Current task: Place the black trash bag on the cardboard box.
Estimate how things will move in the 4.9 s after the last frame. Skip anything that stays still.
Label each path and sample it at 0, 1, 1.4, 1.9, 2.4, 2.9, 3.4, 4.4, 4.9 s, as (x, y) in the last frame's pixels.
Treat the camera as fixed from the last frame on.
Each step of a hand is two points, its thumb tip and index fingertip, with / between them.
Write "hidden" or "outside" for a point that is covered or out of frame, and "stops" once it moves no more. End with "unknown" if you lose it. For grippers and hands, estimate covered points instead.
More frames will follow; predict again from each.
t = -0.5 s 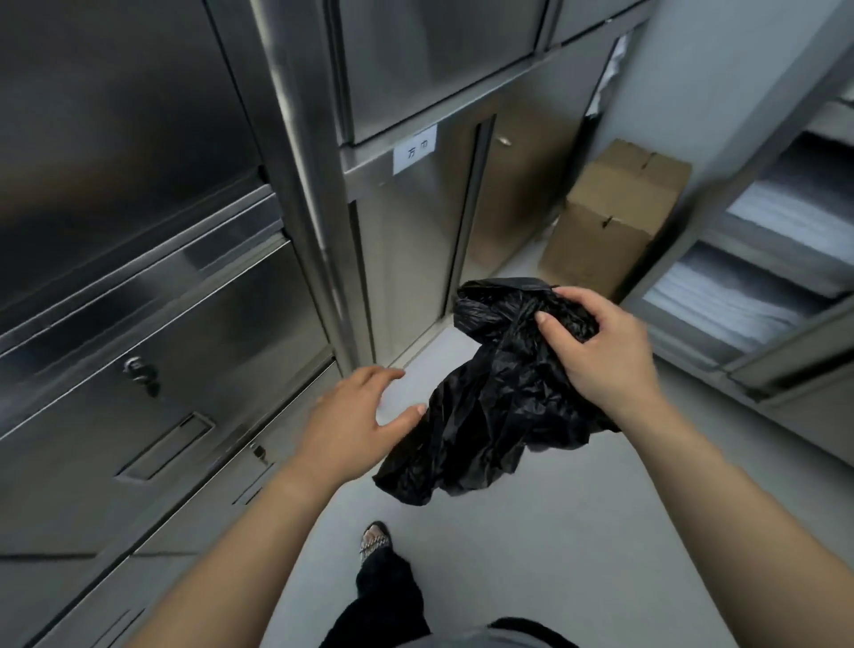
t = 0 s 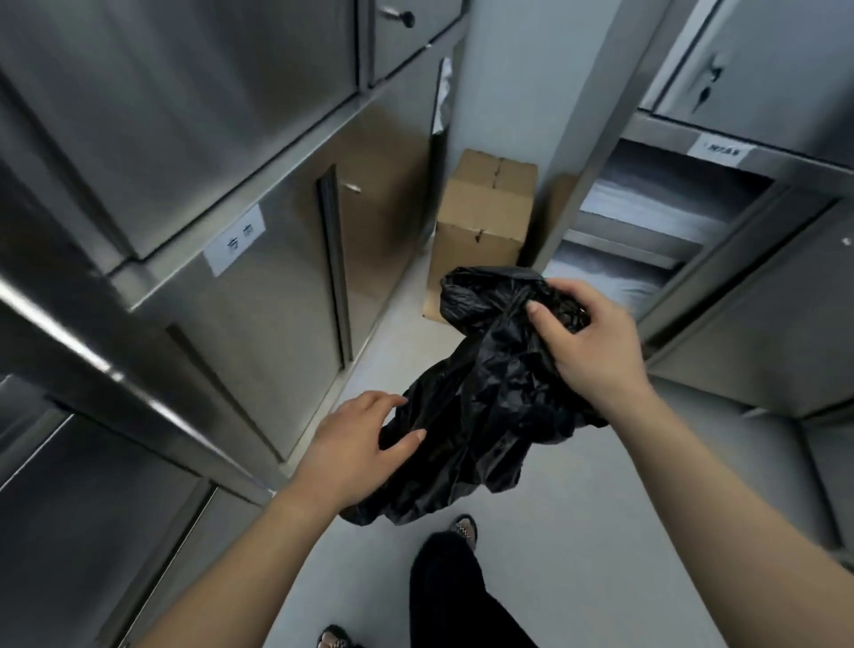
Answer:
black trash bag: (480, 390) (579, 224) (549, 161) (537, 120) (553, 100) (581, 51) outside (553, 18) (550, 18)
left hand: (423, 429)/(408, 397) (523, 251)/(517, 242) (512, 176)/(511, 172) (509, 142)/(512, 142) (495, 97)/(502, 95) outside outside outside outside
right hand: (529, 301)/(534, 285) (607, 166)/(613, 160) (595, 94)/(604, 86) (594, 50)/(601, 45) (615, 33)/(621, 28) outside outside outside outside

